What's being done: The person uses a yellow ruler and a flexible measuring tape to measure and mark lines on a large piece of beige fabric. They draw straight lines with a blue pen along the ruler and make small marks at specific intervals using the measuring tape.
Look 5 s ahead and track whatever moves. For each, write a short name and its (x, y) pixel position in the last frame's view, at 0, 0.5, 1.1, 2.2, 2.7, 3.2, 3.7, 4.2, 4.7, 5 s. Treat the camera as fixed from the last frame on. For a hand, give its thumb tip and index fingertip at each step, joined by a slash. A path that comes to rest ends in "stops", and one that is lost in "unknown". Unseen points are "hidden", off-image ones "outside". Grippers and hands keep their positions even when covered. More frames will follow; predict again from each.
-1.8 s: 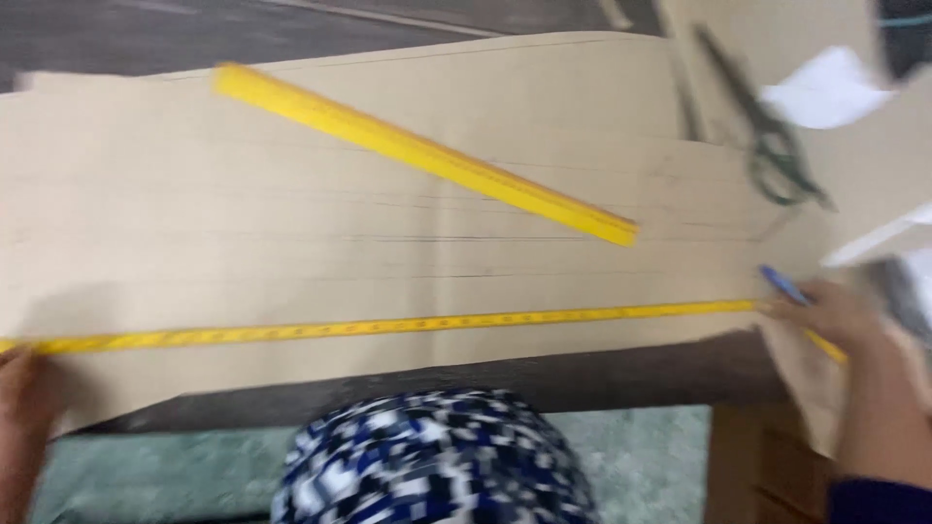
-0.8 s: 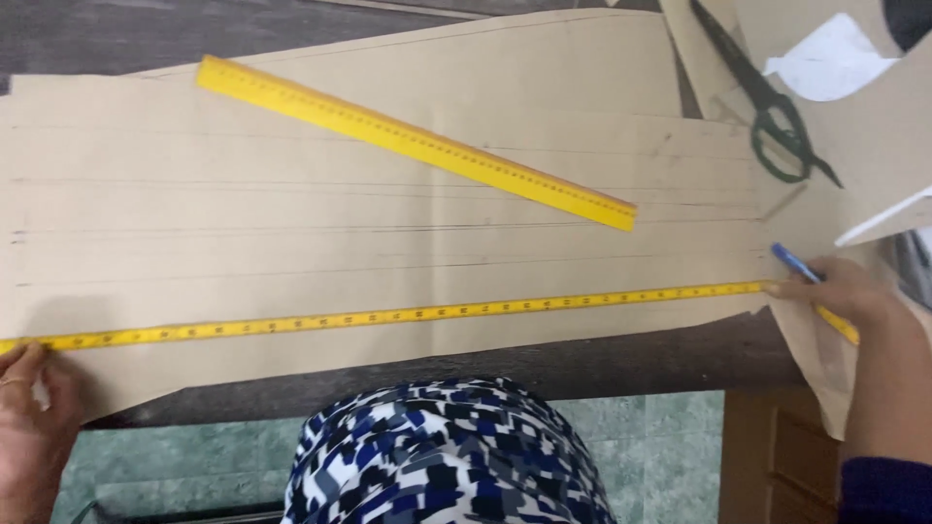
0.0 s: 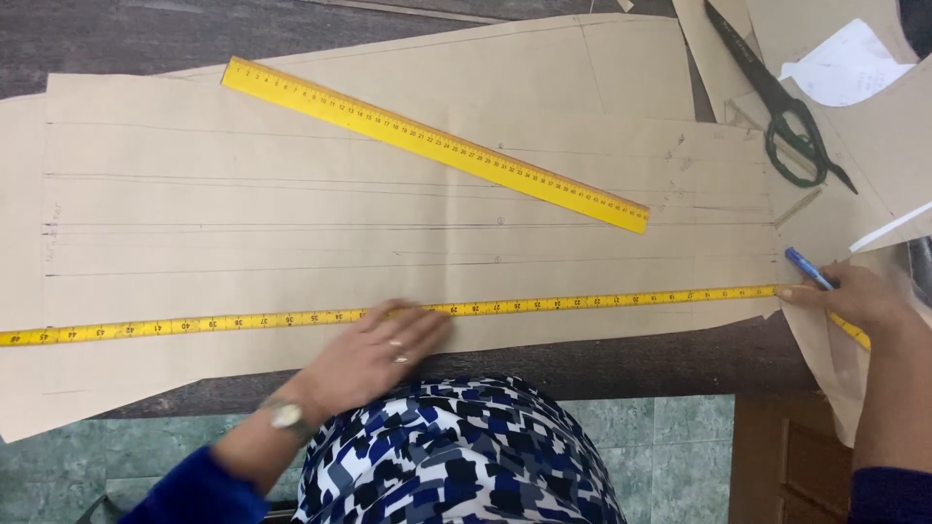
yellow ruler: (443, 148) (443, 148) (443, 148) (443, 148) (443, 148) (445, 143) (447, 145) (476, 195) (376, 259) (276, 300)
yellow measuring tape: (317, 317) (315, 320) (318, 320) (316, 321) (334, 228) (375, 3) stops
blue pen: (811, 271) (811, 272) (666, 250) (727, 279) (761, 225) (635, 157) (626, 188) (651, 241) (552, 272) (465, 295)
left hand: (408, 352)/(447, 329) (444, 351)/(470, 323) (443, 348)/(468, 326) (290, 337)/(291, 300) (120, 227)/(142, 218) (358, 134)/(365, 101) (383, 140)/(367, 88) (351, 311)/(351, 268) (169, 292)/(145, 280) (105, 304)/(48, 289)
right hand: (775, 290)/(819, 285) (775, 290)/(815, 292) (658, 247)/(640, 240) (710, 308)/(713, 277) (767, 241)/(753, 215) (617, 183)/(630, 160) (601, 215)/(619, 195) (623, 271)/(646, 239) (538, 300)/(548, 267) (457, 320)/(460, 287)

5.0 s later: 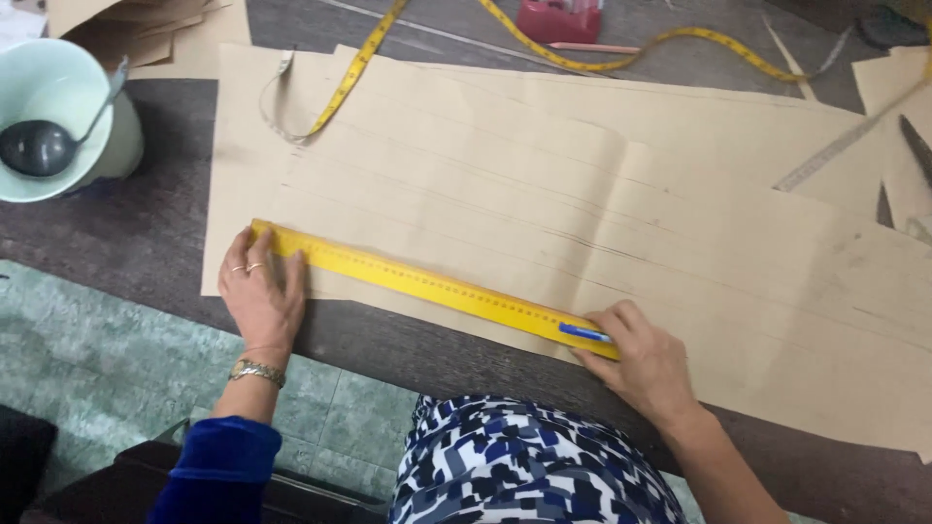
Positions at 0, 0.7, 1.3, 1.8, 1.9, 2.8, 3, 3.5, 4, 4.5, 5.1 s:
yellow ruler: (430, 288) (442, 292) (452, 296) (450, 297) (450, 297) (446, 297) (445, 295) (444, 294) (445, 295) (428, 290) (421, 290)
blue pen: (588, 333) (680, 387) (675, 382) (675, 381) (675, 381) (676, 381) (676, 380) (676, 379) (675, 379) (626, 311) (310, 217)
left hand: (297, 255)/(269, 232) (307, 257)/(271, 235) (313, 259)/(273, 236) (312, 259)/(272, 233) (313, 259)/(272, 232) (328, 262)/(272, 234) (342, 267)/(268, 232) (351, 272)/(264, 228) (351, 271)/(264, 226) (358, 272)/(275, 233) (396, 279)/(289, 236)
right hand: (575, 354)/(584, 324) (648, 381)/(662, 351) (636, 379)/(657, 346) (634, 380)/(658, 349) (634, 380)/(657, 349) (636, 375)/(657, 349) (637, 373)/(659, 347) (637, 373)/(658, 346) (637, 373)/(659, 347) (596, 297)/(588, 274) (290, 222)/(278, 215)

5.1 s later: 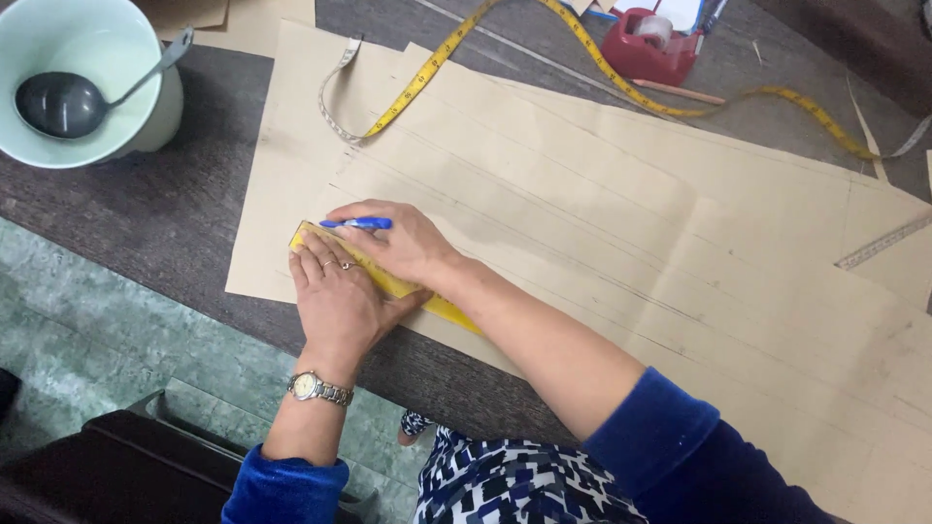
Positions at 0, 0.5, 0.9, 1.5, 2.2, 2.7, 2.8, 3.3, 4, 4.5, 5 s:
yellow ruler: (459, 311) (464, 315) (473, 320) (516, 339) (707, 428) (751, 441) (744, 440) (747, 442) (742, 440) stops
blue pen: (358, 223) (411, 252) (677, 375) (736, 417) outside outside outside outside outside stops
left hand: (436, 298)/(328, 236) (430, 299)/(331, 241) (427, 301)/(318, 231) (443, 318)/(349, 246) (545, 379)/(573, 352) (565, 383)/(593, 361) (554, 381)/(583, 362) (551, 378)/(586, 366) (541, 372)/(582, 366) (542, 373)/(579, 366) (550, 379)/(584, 369)
right hand: (338, 227)/(325, 215) (390, 260)/(382, 245) (653, 377)/(632, 363) (729, 422)/(724, 420) outside outside outside outside stops

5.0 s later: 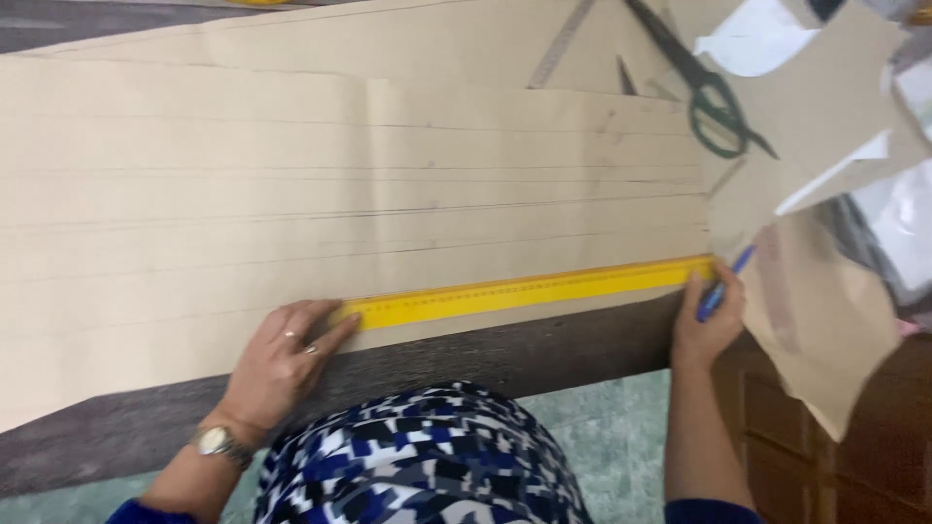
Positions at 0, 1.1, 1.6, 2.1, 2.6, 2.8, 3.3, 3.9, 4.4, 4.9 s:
blue pen: (725, 284) (725, 286) (726, 286) (726, 283) (720, 282) (710, 285) (395, 265) (561, 251) (708, 240) (773, 238)
left hand: (333, 342)/(355, 315) (330, 342)/(354, 316) (348, 361)/(357, 332) (434, 357)/(434, 299) (473, 351)/(483, 294) (468, 343)/(483, 293) (457, 323)/(443, 319) (465, 326)/(484, 290) (468, 348)/(484, 295) (464, 332)/(493, 286)
right hand: (699, 275)/(717, 266) (696, 278)/(716, 268) (699, 279)/(717, 267) (694, 275)/(714, 266) (695, 274)/(713, 264) (697, 261)/(701, 246) (375, 286)/(365, 275) (533, 264)/(529, 258) (672, 254)/(675, 248) (739, 240)/(744, 243)

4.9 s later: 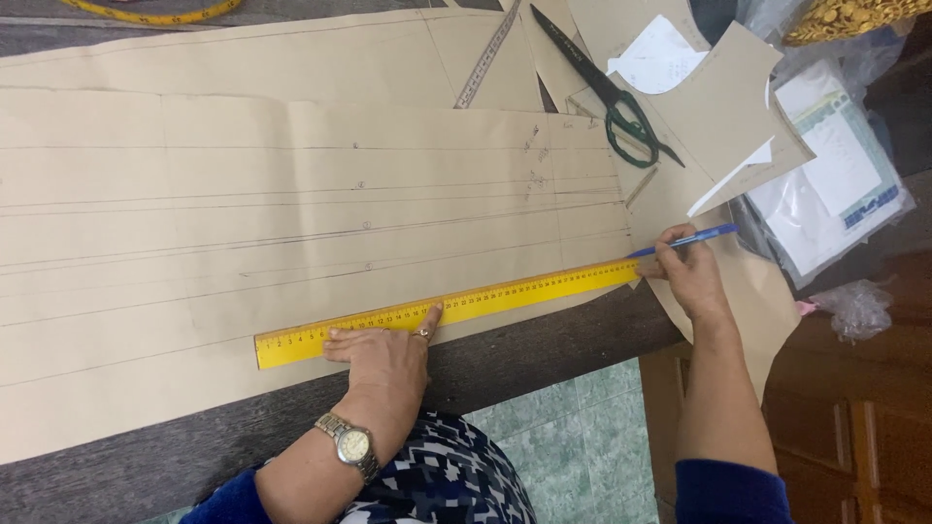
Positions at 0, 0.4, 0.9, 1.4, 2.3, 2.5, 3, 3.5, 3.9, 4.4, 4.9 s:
yellow ruler: (466, 306) (466, 304) (465, 304) (476, 304) (398, 199) (329, 142) (312, 123) stops
blue pen: (684, 240) (692, 240) (675, 239) (399, 279) (522, 213) (458, 284) (441, 312) (439, 323) (442, 321) stops
left hand: (408, 352)/(435, 303) (404, 346)/(435, 304) (402, 357)/(431, 307) (402, 343)/(383, 332) (251, 216)/(221, 224) (212, 228)/(189, 206) (344, 361)/(362, 331) (344, 369)/(359, 339) (345, 366)/(361, 336) stops
right hand: (657, 243)/(661, 246) (665, 242)/(667, 245) (646, 245)/(647, 246) (373, 303)/(367, 297) (493, 232)/(499, 197) (448, 281)/(434, 252) (405, 298)/(405, 297) (401, 308)/(398, 308) stops

